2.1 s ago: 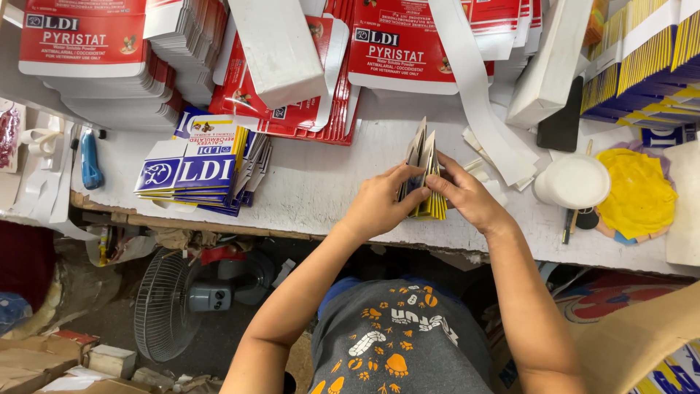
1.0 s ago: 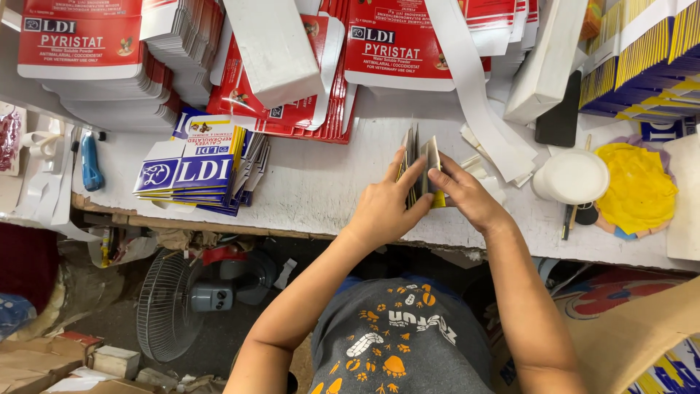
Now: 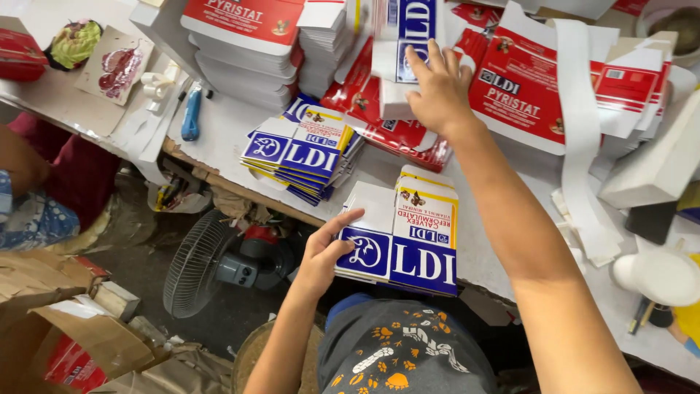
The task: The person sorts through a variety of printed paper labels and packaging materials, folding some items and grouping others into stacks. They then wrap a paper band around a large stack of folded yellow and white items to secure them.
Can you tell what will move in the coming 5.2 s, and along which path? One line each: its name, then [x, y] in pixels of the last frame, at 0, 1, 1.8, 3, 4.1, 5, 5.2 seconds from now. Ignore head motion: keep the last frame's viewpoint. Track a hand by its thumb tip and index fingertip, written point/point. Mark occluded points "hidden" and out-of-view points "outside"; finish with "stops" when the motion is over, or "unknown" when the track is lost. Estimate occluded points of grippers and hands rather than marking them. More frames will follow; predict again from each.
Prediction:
few folded blue, white and yellow LDI cartons: [405, 27] [420, 36] stops
small bunch of folded LDI cartons: [402, 235] [321, 154] [307, 152] [299, 144] [307, 156] hidden hidden
large stack of folded yellow, white and blue LDI cartons: [302, 148] [302, 148] [302, 148] [328, 160] [320, 159] [472, 233] [486, 227]
left hand: [349, 250]/[362, 217] [313, 136]/[289, 108] [300, 129]/[277, 127] [297, 121]/[275, 126] [285, 120]/[275, 129] [314, 174]/[309, 155] [427, 236]/[427, 155]
right hand: [410, 86]/[410, 46] [388, 166]/[392, 129] [326, 217]/[334, 172] [349, 205]/[344, 169] [325, 175]/[330, 168] [496, 270]/[479, 248] [495, 264]/[491, 243]

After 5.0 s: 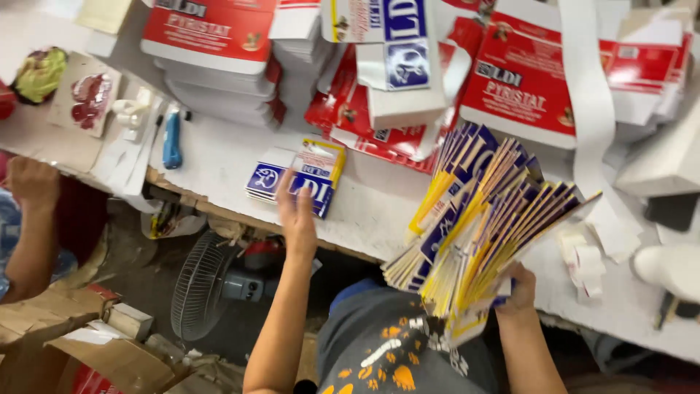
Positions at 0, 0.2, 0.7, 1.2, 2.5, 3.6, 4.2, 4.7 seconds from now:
large stack of folded yellow, white and blue LDI cartons: [481, 230] [490, 233] [472, 246] [474, 251] [494, 236] [458, 213] [455, 211] [447, 211]
left hand: [307, 187]/[300, 165] [433, 246]/[425, 155] [476, 261]/[490, 228] [406, 182]/[431, 170] [421, 170]/[423, 187] [400, 180]/[402, 150] [381, 182]/[403, 159] [375, 181]/[394, 159]
right hand: [509, 262]/[490, 239] [508, 259]/[502, 234] [547, 243]/[551, 217] [524, 219]/[493, 226] [576, 188]/[564, 172] [531, 183]/[501, 162] [543, 226]/[520, 200] [535, 201]/[510, 177]

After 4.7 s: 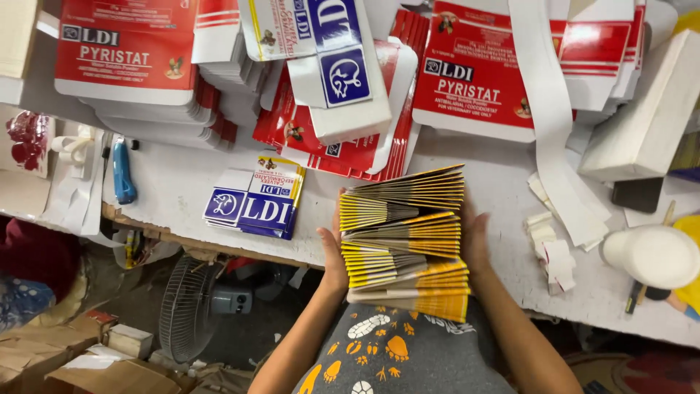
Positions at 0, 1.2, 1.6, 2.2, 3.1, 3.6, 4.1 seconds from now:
large stack of folded yellow, white and blue LDI cartons: [402, 241] [421, 266] [423, 260] [426, 257] [429, 238] [432, 234] [434, 230]
left hand: [317, 227]/[342, 191] [358, 242]/[364, 203] [372, 258]/[360, 208] [354, 257]/[356, 241] [377, 250]/[375, 243] [400, 252]/[401, 240] [403, 226]/[397, 219]
right hand: [495, 214]/[471, 184] [470, 232]/[449, 219] [481, 233]/[461, 210] [481, 197]/[458, 220] [466, 194]/[457, 194] [464, 191]/[457, 184] [466, 187]/[456, 187]

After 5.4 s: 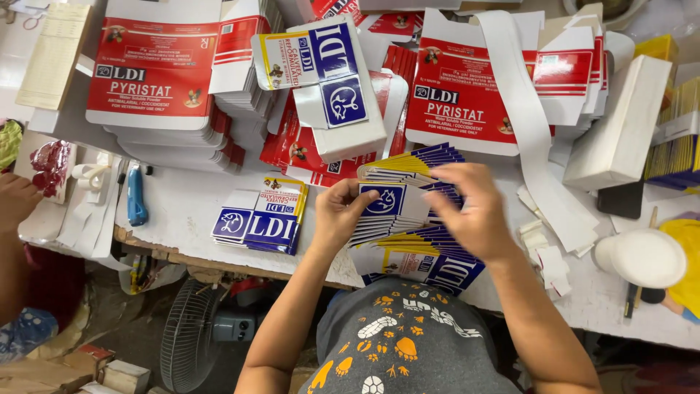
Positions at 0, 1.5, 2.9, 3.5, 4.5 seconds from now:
large stack of folded yellow, white and blue LDI cartons: [416, 221] [416, 219] [416, 263] [416, 271] [410, 270]
left hand: [375, 195]/[373, 189] [376, 213]/[374, 215] [337, 233]/[366, 209] [351, 248]/[368, 212] [380, 301]/[392, 221]
right hand: [433, 193]/[439, 173] [398, 211]/[417, 210] [468, 241]/[440, 239] [476, 263]/[451, 248] [442, 302]/[436, 231]

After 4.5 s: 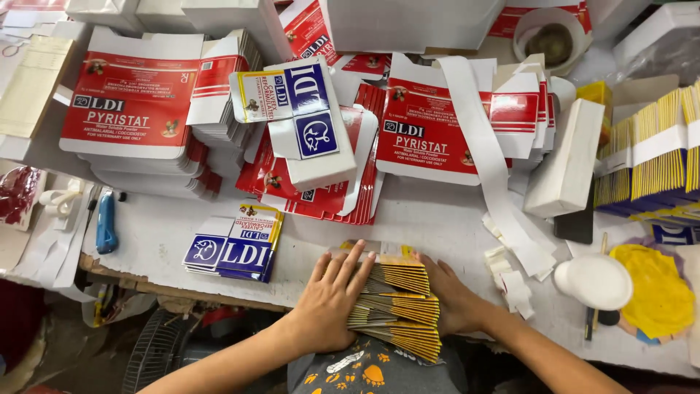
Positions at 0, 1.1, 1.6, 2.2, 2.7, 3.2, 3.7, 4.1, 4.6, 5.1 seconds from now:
large stack of folded yellow, white and blue LDI cartons: [388, 301] [381, 279] [380, 279] [376, 272] [380, 249] [382, 253] [388, 281] [377, 282] [367, 285] [367, 277]
left hand: [358, 334]/[368, 253] [379, 319]/[398, 245] [372, 321]/[399, 247] [372, 299]/[383, 260] [398, 259]/[377, 207] [382, 282]/[389, 223] [309, 225]/[348, 216] [301, 256]/[319, 222] [286, 267]/[302, 234] [275, 276]/[296, 241]
right hand: [423, 332]/[413, 260] [434, 248]/[423, 232] [431, 251]/[423, 246] [429, 234]/[427, 220] [422, 294]/[415, 271] [446, 294]/[441, 288] [451, 259]/[421, 242] [436, 255]/[406, 239] [440, 265]/[419, 246] [426, 263]/[397, 261]

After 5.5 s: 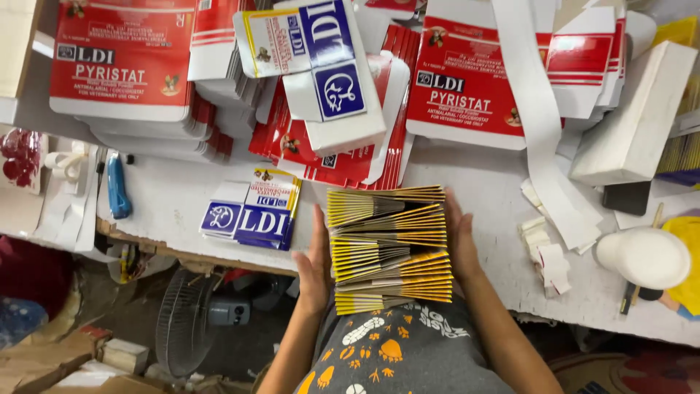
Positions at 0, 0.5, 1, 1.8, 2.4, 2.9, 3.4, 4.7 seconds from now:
large stack of folded yellow, white and blue LDI cartons: [389, 247] [393, 258] [397, 258] [400, 265] [398, 254] [397, 266] [406, 269] [403, 273]
left hand: [296, 253]/[320, 206] [325, 229]/[333, 197] [331, 238]/[338, 210] [343, 290]/[342, 224] [362, 299]/[340, 210] [329, 244]/[345, 204] [342, 245]/[349, 212] [363, 304]/[344, 230]
right hand: [468, 213]/[440, 193] [452, 213]/[428, 190] [449, 225]/[434, 205] [443, 277]/[432, 218] [429, 274]/[429, 220] [459, 227]/[433, 222] [445, 242]/[444, 212] [438, 288]/[435, 229]

